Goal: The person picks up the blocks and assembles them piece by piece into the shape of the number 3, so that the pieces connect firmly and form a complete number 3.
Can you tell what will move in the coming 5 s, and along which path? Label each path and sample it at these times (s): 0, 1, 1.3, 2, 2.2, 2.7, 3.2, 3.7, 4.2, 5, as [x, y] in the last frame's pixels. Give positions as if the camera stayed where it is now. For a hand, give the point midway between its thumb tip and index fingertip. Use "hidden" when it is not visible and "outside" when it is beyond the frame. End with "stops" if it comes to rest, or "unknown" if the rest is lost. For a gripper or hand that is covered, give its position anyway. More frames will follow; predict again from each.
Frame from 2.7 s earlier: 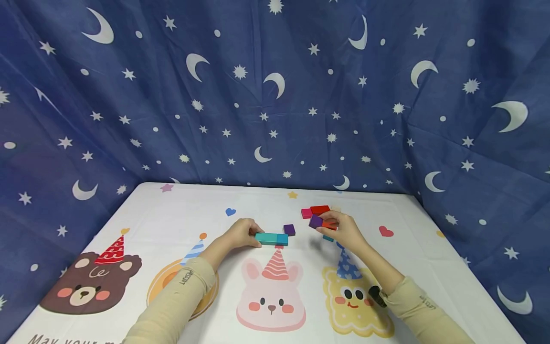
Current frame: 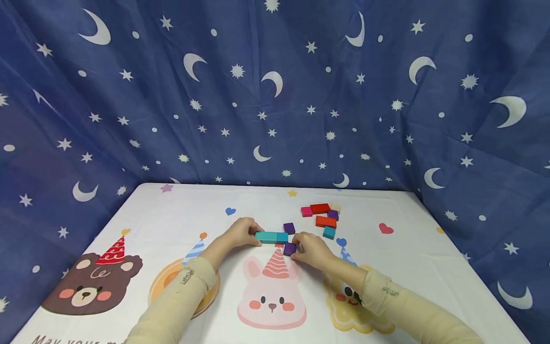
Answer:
right hand: [290, 251] [290, 251] [290, 251] [290, 252] [290, 251] [297, 251] [309, 240] [320, 229] [332, 216] [333, 213]

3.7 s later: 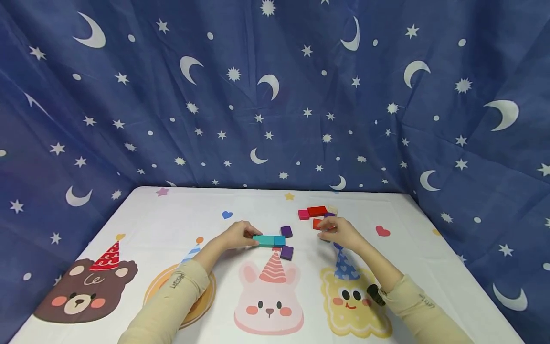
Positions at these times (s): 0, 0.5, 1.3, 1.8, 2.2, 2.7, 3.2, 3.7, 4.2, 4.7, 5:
right hand: [317, 232] [329, 219] [330, 216] [328, 223] [326, 228] [324, 236] [323, 237] [324, 236] [322, 240] stops

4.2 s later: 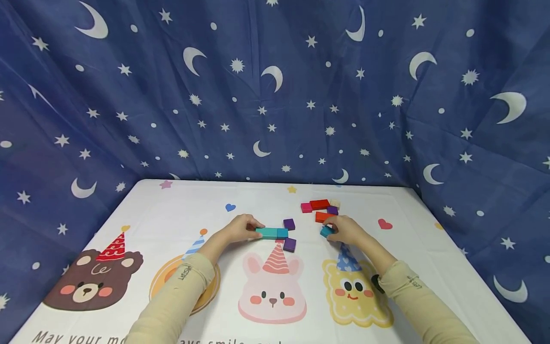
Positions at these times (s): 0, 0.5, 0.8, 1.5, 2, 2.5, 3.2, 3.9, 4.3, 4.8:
small teal square block: [326, 231] [326, 232] [326, 234] [318, 235] [306, 241] [299, 249] [287, 257] stops
right hand: [324, 233] [324, 234] [327, 235] [320, 237] [307, 245] [299, 255] [288, 262] stops

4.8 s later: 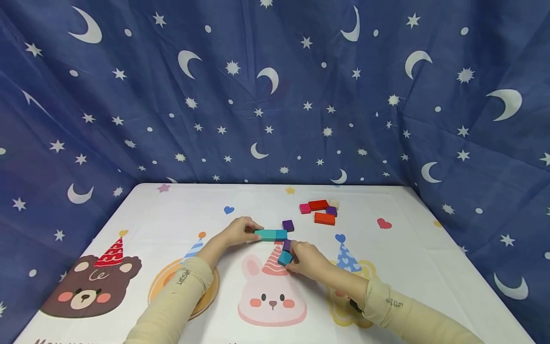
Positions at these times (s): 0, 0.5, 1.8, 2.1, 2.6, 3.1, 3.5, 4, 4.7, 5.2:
right hand: [287, 263] [287, 262] [291, 260] [294, 259] [304, 245] [310, 233] [317, 223] [321, 221] stops

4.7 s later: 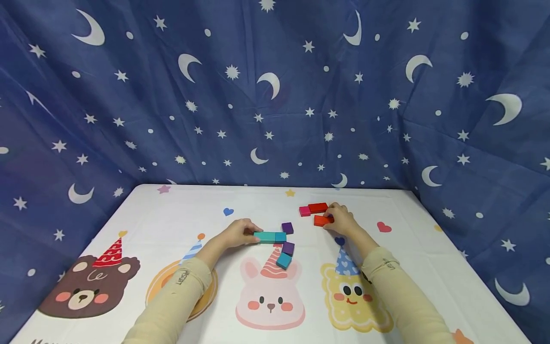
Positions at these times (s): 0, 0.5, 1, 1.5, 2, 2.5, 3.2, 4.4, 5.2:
orange rectangular block: [322, 221] [322, 221] [322, 221] [324, 219] [320, 221] [309, 223] [294, 231] [262, 259] [260, 270]
right hand: [323, 222] [323, 223] [323, 223] [324, 221] [319, 223] [308, 224] [294, 233] [265, 262] [266, 273]

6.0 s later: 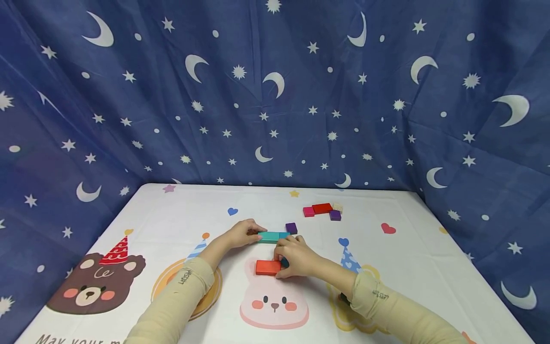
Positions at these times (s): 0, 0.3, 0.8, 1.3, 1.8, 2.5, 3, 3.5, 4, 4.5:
right hand: [275, 270] [276, 271] [275, 270] [274, 271] [276, 266] [282, 256] [291, 252] [303, 249] [312, 238] [335, 218]

